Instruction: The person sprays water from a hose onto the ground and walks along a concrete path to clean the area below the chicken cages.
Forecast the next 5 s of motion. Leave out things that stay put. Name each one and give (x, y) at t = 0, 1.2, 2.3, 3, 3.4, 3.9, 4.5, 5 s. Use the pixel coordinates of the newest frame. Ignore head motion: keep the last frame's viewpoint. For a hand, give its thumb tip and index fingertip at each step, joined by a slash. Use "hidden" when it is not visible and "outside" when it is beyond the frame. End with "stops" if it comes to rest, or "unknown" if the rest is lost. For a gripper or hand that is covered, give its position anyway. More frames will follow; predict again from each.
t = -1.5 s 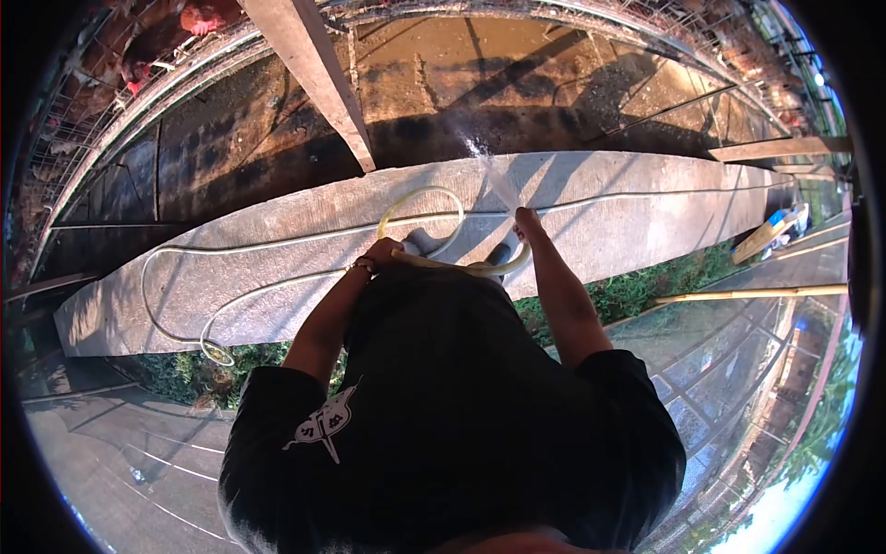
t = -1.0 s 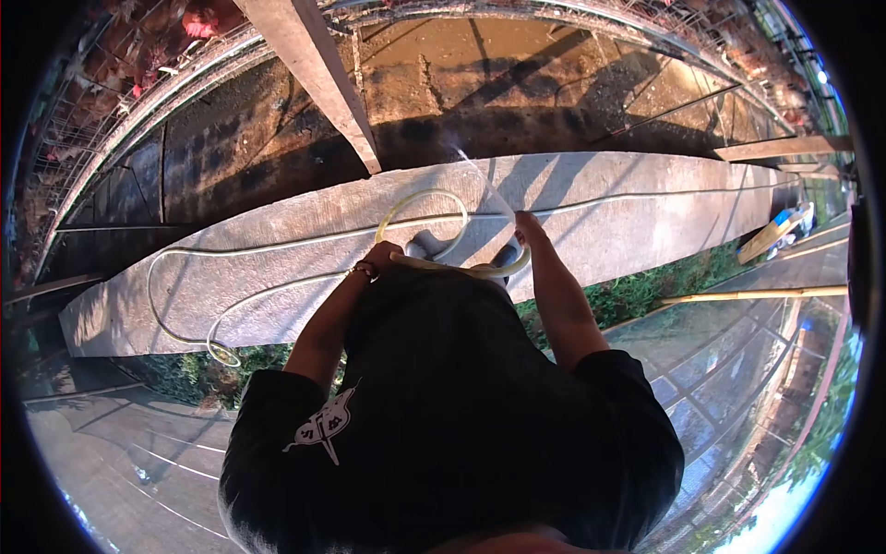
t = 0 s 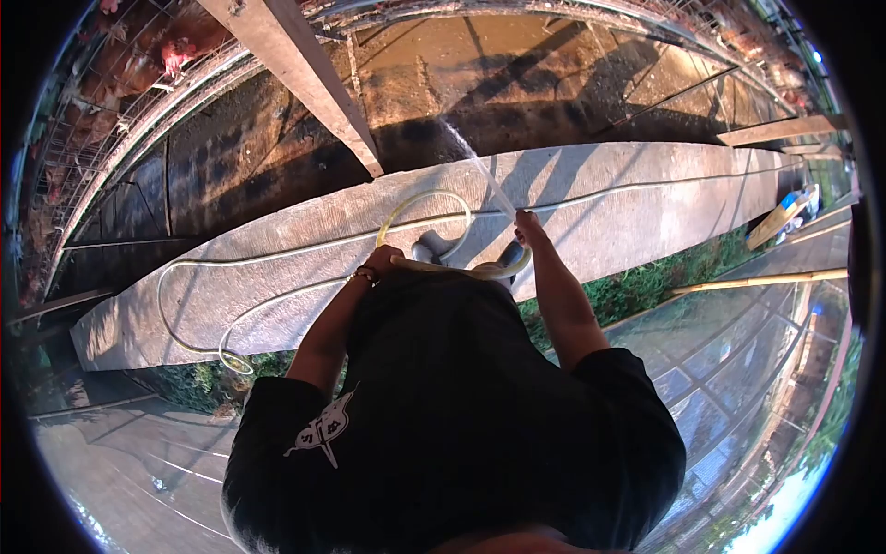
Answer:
right hand: (518, 215)/(516, 224) (519, 203)/(515, 214) (523, 209)/(520, 216) (524, 217)/(522, 224) (531, 219)/(527, 224) (529, 221)/(525, 227) (540, 221)/(534, 226) (524, 227)/(519, 236)

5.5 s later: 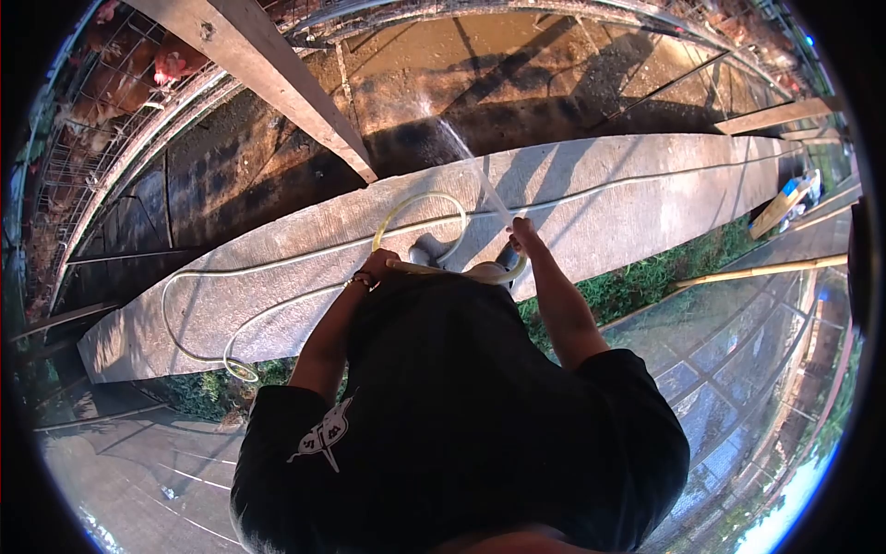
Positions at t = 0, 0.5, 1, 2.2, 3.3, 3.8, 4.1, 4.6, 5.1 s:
long yellowish garden hose: (453, 273) (452, 272) (455, 271) (454, 271) (471, 264) (524, 261) (565, 229) (575, 215) (512, 169)
left hand: (401, 267)/(397, 267) (400, 265)/(396, 266) (402, 266)/(398, 267) (402, 262)/(397, 264) (415, 251)/(410, 250) (463, 244)/(453, 241) (492, 229)/(483, 228) (511, 211)/(502, 208) (443, 154)/(439, 150)
right hand: (514, 223)/(509, 230) (514, 220)/(507, 227) (512, 219)/(505, 226) (509, 219)/(500, 225) (533, 221)/(523, 222) (593, 215)/(588, 219) (631, 199)/(626, 192) (640, 186)/(636, 183) (603, 162)/(600, 162)

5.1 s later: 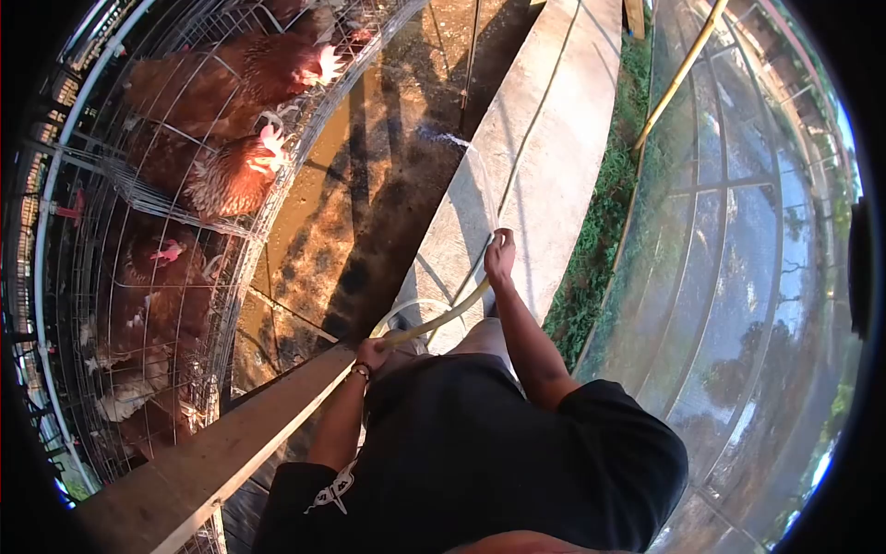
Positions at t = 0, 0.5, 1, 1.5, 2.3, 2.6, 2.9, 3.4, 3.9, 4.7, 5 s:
long yellowish garden hose: (446, 317) (411, 321) (394, 321) (382, 319) (376, 320) (378, 320) (380, 319) (382, 322) (387, 326) (389, 334) (392, 332)
left hand: (394, 349)/(388, 346) (361, 349)/(355, 346) (352, 352)/(346, 351) (343, 350)/(339, 348) stops
right hand: (500, 235)/(497, 234) (462, 248)/(465, 246) (428, 252)/(440, 246) (413, 247)/(428, 242) (405, 250)/(420, 243) (405, 249)/(421, 243) (403, 250)/(420, 244) (411, 250)/(426, 246) (429, 253)/(432, 253) (434, 260)/(435, 261) (434, 258)/(436, 259)

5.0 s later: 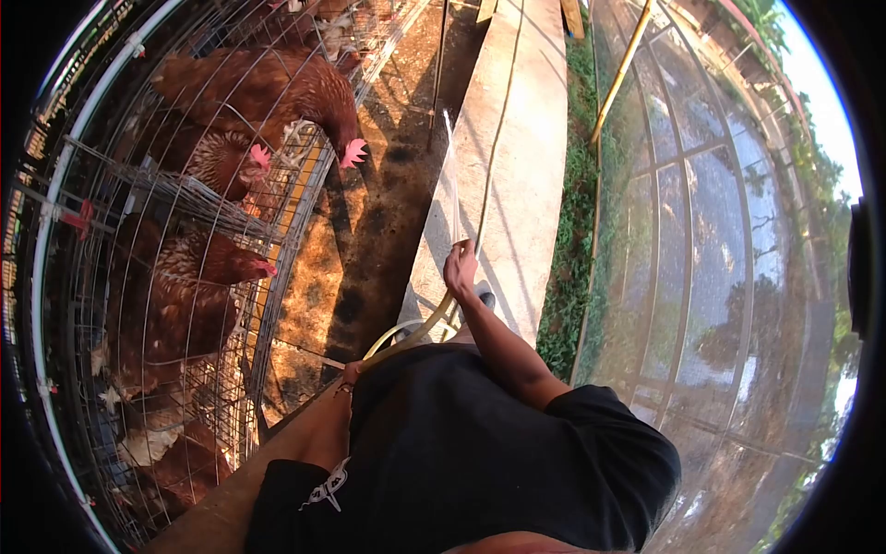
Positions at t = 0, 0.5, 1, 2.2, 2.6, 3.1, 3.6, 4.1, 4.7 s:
long yellowish garden hose: (422, 328) (424, 326) (431, 321) (522, 239) (537, 223) (544, 184) (541, 103) (556, 57) (584, 14)
left hand: (367, 363)/(367, 362) (370, 363)/(369, 362) (377, 359)/(373, 360) (460, 285)/(455, 281) (480, 262)/(471, 265) (495, 221)/(488, 224) (510, 127)/(501, 139) (533, 71)/(526, 82) (586, 8)/(584, 14)
right hand: (459, 244)/(460, 246) (463, 240)/(462, 243) (474, 233)/(473, 234) (570, 159)/(568, 160) (575, 145)/(573, 147) (569, 117)/(568, 119) (556, 56)/(554, 61) (560, 28)/(560, 31) (571, 2)/(570, 4)

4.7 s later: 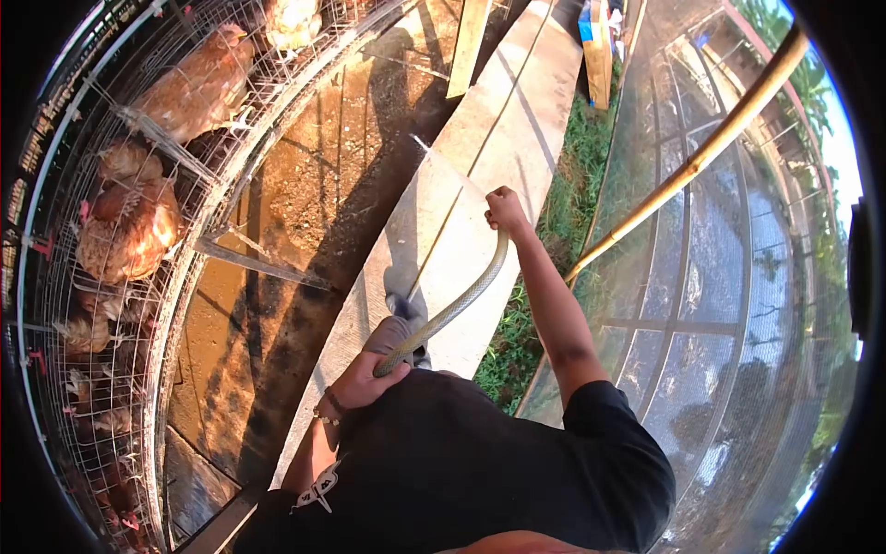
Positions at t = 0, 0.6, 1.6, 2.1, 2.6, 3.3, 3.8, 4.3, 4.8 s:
long yellowish garden hose: (458, 305) (535, 156) (573, 110) (569, 111) (564, 106) (565, 104) (564, 102) stops
left hand: (409, 369)/(399, 382) (511, 162)/(502, 180) (575, 105)/(570, 120) (571, 104)/(565, 117) stops
right hand: (490, 197)/(489, 198) (530, 102)/(529, 105) (548, 84)/(551, 85) (545, 88)/(547, 88) (538, 83)/(540, 81) (533, 78)/(536, 76) (529, 73)/(531, 71) (524, 68)/(527, 66) (520, 62)/(524, 61)

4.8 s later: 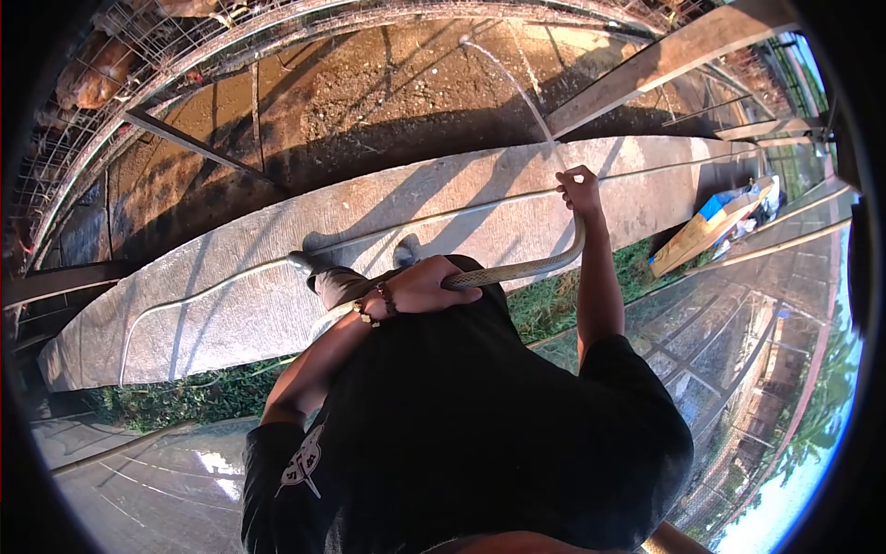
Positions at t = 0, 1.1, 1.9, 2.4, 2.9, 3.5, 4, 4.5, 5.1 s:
right hand: (559, 174)/(566, 177) (550, 211)/(556, 215) (553, 195)/(559, 198) (552, 182)/(558, 186) (551, 167)/(558, 172) (547, 158)/(554, 162) (540, 152)/(547, 157) (533, 152)/(541, 153) (545, 175)/(553, 179)

